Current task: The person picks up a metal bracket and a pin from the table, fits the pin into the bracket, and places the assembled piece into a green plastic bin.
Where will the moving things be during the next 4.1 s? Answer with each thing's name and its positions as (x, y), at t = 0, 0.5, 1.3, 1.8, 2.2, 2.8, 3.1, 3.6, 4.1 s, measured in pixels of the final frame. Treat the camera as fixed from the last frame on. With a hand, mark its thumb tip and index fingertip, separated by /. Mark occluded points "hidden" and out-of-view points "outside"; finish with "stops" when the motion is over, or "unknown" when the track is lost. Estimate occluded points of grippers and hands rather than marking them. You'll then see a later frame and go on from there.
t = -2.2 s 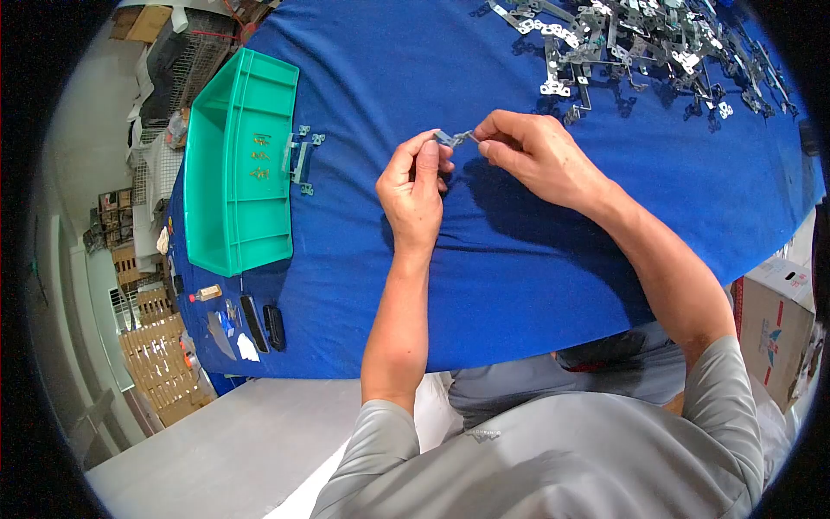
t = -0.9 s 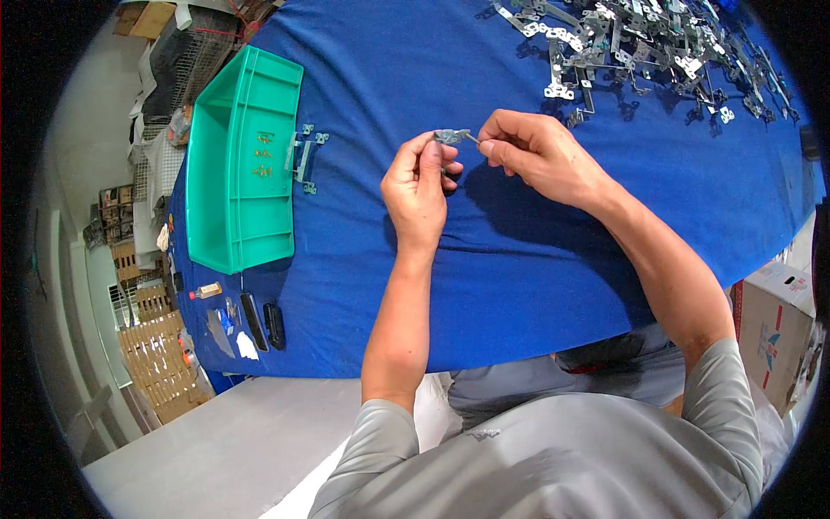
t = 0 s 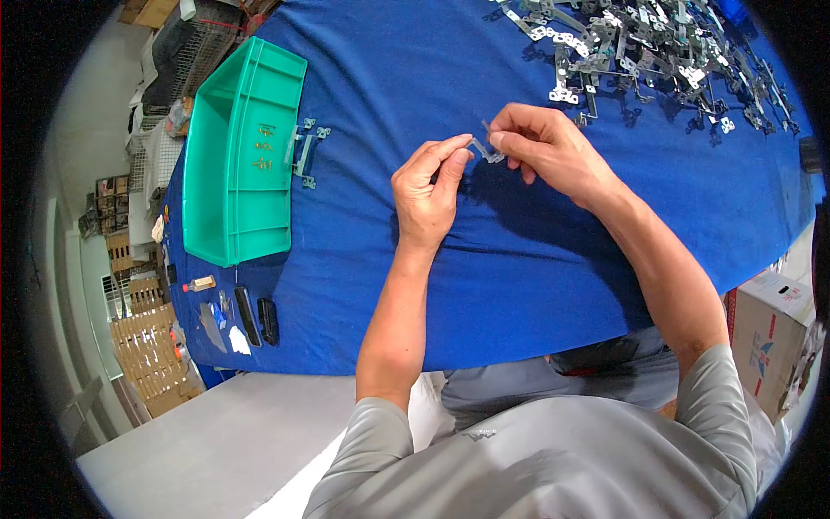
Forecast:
bent silver metal bracket: (477, 145) (449, 134) (476, 144) (449, 134) (463, 138) (478, 143) (493, 156) (453, 136) (458, 135)
thin metal pin: (486, 127) (476, 138) (484, 139) (478, 137) (486, 137) (489, 131) (500, 129) (475, 141) (484, 143)
left hand: (464, 149)/(469, 136) (438, 140)/(445, 132) (462, 148)/(467, 136) (437, 141)/(445, 131) (449, 145)/(453, 131) (464, 150)/(469, 138) (475, 155)/(481, 143) (441, 143)/(442, 133) (444, 143)/(445, 130)

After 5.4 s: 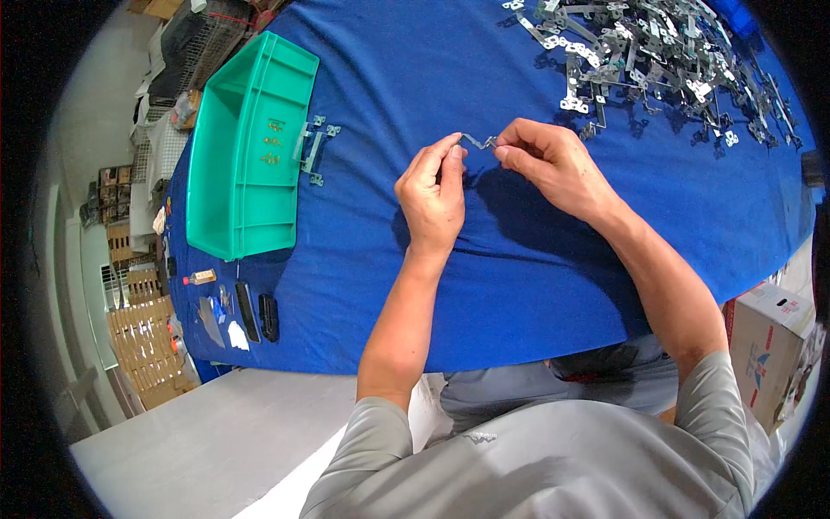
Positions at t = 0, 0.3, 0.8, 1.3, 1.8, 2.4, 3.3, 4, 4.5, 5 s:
thin metal pin: (494, 145) (496, 147) (510, 118) (492, 146) stops
right hand: (501, 152)/(503, 151) (503, 150)/(505, 149) (511, 130)/(510, 138) (501, 153)/(505, 153) stops

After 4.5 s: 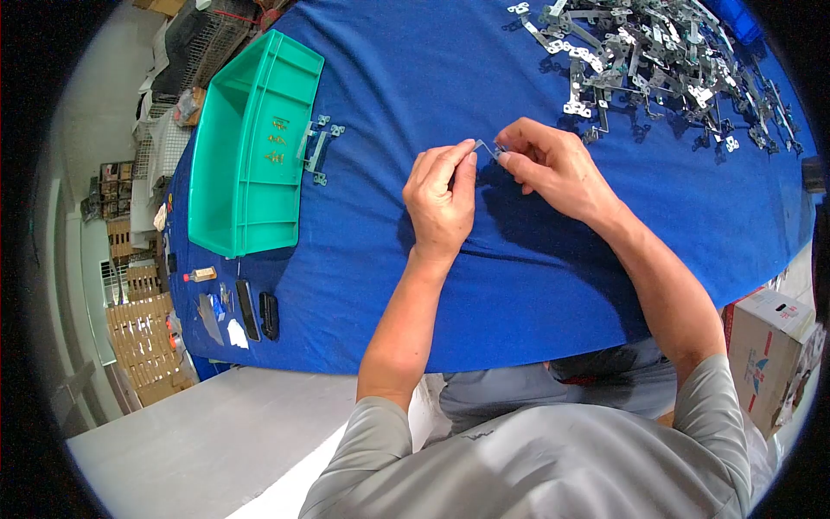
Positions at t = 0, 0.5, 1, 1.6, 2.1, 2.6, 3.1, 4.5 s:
bent silver metal bracket: (481, 143) (470, 141) (473, 139) (497, 151) (474, 158) (473, 160) (458, 152) (488, 152)
thin metal pin: (498, 152) (494, 147) (500, 150) (518, 120) (503, 137) (488, 162) (494, 144) (500, 143)
left hand: (470, 154)/(471, 142) (460, 149)/(462, 142) (461, 151)/(460, 138) (478, 161)/(483, 145) (479, 167)/(472, 129) (460, 155)/(462, 138) (456, 153)/(456, 126) (482, 170)/(480, 144)
right hand: (503, 156)/(505, 150) (501, 152)/(503, 158) (506, 155)/(513, 151) (516, 134)/(520, 131) (509, 147)/(513, 141) (496, 168)/(499, 169) (502, 157)/(503, 158) (512, 147)/(502, 152)

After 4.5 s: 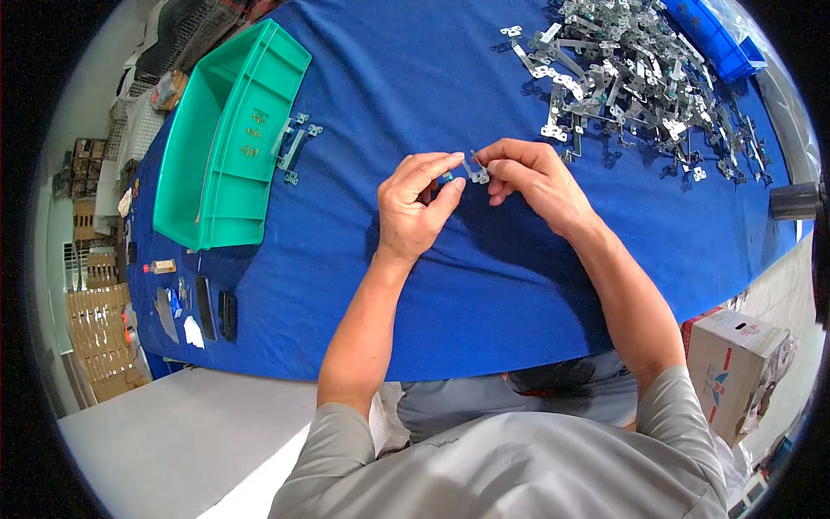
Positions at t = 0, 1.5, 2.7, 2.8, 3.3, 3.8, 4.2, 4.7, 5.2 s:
bent silver metal bracket: (466, 166) (469, 169) (467, 165) (468, 168) (438, 148) (443, 152) (458, 160) (472, 168) (444, 150)
left hand: (457, 183)/(459, 158) (461, 185)/(463, 160) (457, 181)/(459, 157) (459, 184)/(461, 160) (429, 153)/(433, 141) (435, 157)/(438, 144) (450, 174)/(449, 150) (463, 185)/(464, 162) (435, 156)/(438, 145)

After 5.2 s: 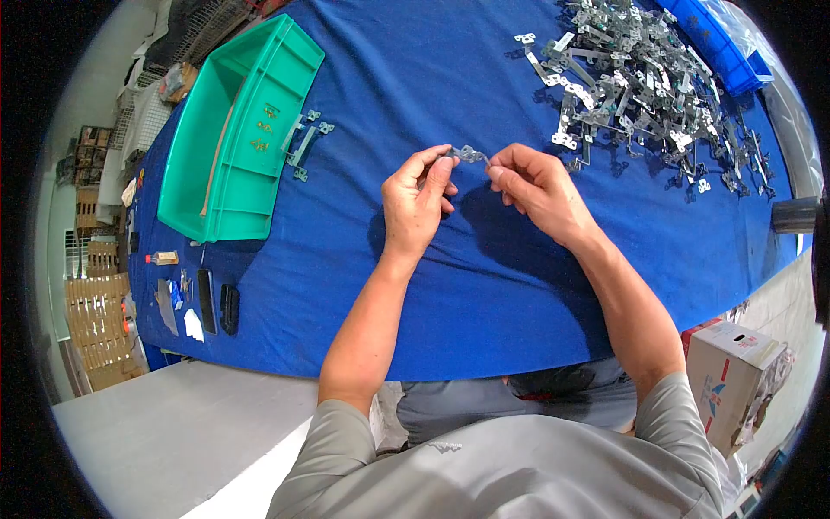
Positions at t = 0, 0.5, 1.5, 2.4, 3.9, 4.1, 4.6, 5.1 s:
bent silver metal bracket: (456, 153) (471, 161) (461, 157) (481, 172) (464, 157) (460, 155) (472, 162) (477, 168)
thin metal pin: (488, 161) (491, 165) (488, 166) (512, 149) (499, 149) (488, 164) (490, 163) (510, 149)
left hand: (448, 159)/(451, 148) (464, 176)/(464, 155) (451, 163)/(453, 151) (474, 179)/(474, 162) (455, 165)/(456, 154) (449, 161)/(453, 151) (464, 175)/(464, 155) (467, 176)/(469, 162)
right hand: (493, 168)/(490, 175) (495, 174)/(491, 177) (492, 174)/(493, 179) (508, 145)/(503, 159) (500, 157)/(497, 165) (494, 172)/(493, 179) (496, 168)/(490, 170) (508, 147)/(503, 157)

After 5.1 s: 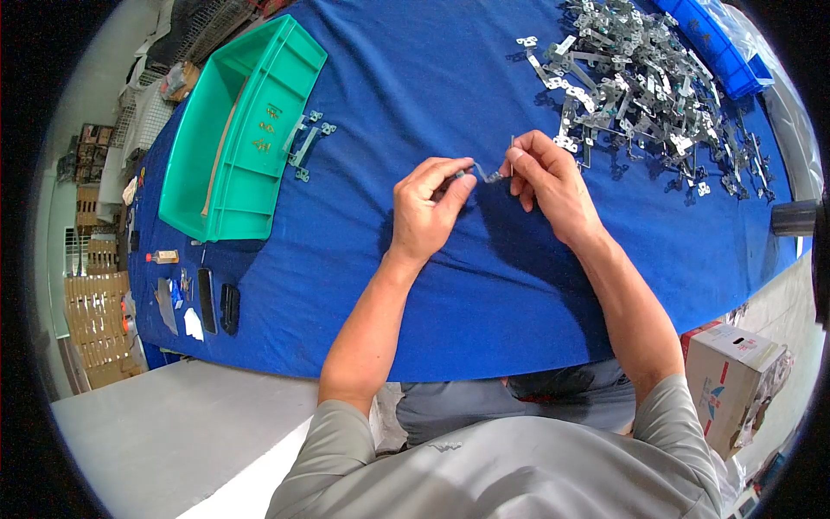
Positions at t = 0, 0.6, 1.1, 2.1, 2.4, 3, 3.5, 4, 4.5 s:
bent silver metal bracket: (479, 170) (462, 159) (475, 167) (463, 158) (471, 162) (480, 171) (466, 159) (468, 160) (477, 165)
thin metal pin: (511, 152) (490, 170) (491, 165) (490, 166) (492, 170) (491, 166) (492, 160) (490, 169) (489, 167)
left hand: (469, 178)/(470, 164) (453, 165)/(454, 155) (465, 182)/(466, 166) (454, 164)/(456, 154) (463, 175)/(464, 156) (472, 183)/(471, 164) (457, 166)/(457, 158) (467, 177)/(461, 157) (472, 181)/(471, 162)
right hand: (509, 150)/(504, 159) (492, 178)/(495, 184) (497, 165)/(492, 171) (493, 175)/(494, 182) (497, 176)/(498, 181) (497, 170)/(493, 177) (497, 167)/(494, 176) (497, 175)/(500, 178) (494, 177)/(492, 173)

